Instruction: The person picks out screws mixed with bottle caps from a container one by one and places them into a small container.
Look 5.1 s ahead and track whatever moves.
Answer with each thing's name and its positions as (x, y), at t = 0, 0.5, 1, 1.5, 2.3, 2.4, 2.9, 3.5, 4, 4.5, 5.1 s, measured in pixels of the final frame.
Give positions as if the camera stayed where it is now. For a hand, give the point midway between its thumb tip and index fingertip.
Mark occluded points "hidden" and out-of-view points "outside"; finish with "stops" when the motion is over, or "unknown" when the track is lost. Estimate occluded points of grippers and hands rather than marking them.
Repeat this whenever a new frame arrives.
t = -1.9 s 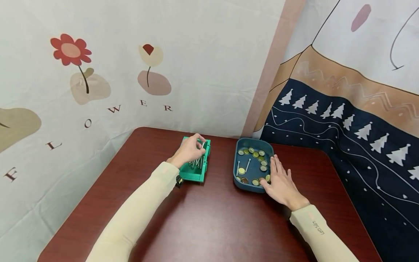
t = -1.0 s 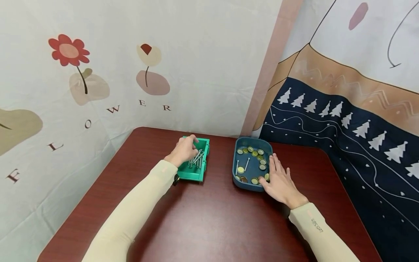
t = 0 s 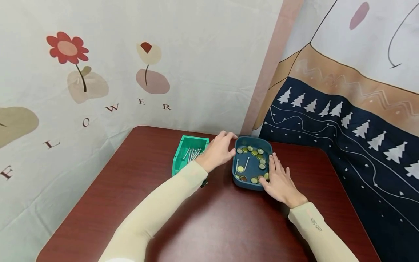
long silver screw: (246, 163) hidden hidden hidden hidden hidden hidden (242, 156) (232, 152) (217, 151) (208, 147)
left hand: (231, 144) (250, 150) (246, 163) (246, 163) (246, 166) (247, 164) (248, 157) (240, 154) (229, 150) (216, 148) (205, 145)

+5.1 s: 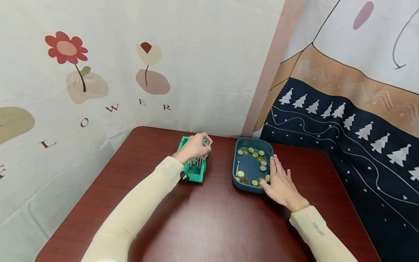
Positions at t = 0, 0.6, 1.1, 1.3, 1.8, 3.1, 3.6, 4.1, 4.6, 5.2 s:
long silver screw: (208, 148) (199, 146) hidden hidden hidden hidden hidden hidden hidden hidden
left hand: (205, 146) (196, 145) (192, 147) (189, 150) (191, 150) (230, 146) (243, 154) (245, 156) stops

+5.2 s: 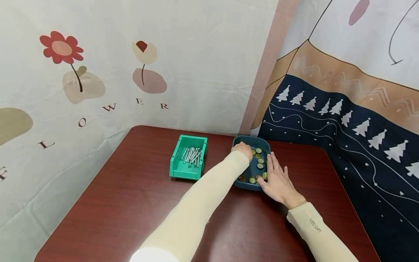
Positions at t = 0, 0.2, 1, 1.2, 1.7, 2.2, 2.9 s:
long silver screw: hidden hidden (240, 167) (239, 166) (232, 160) (213, 151) (195, 147)
left hand: (242, 155) (242, 154) (241, 160) (241, 159) (233, 155) (214, 146) (193, 145)

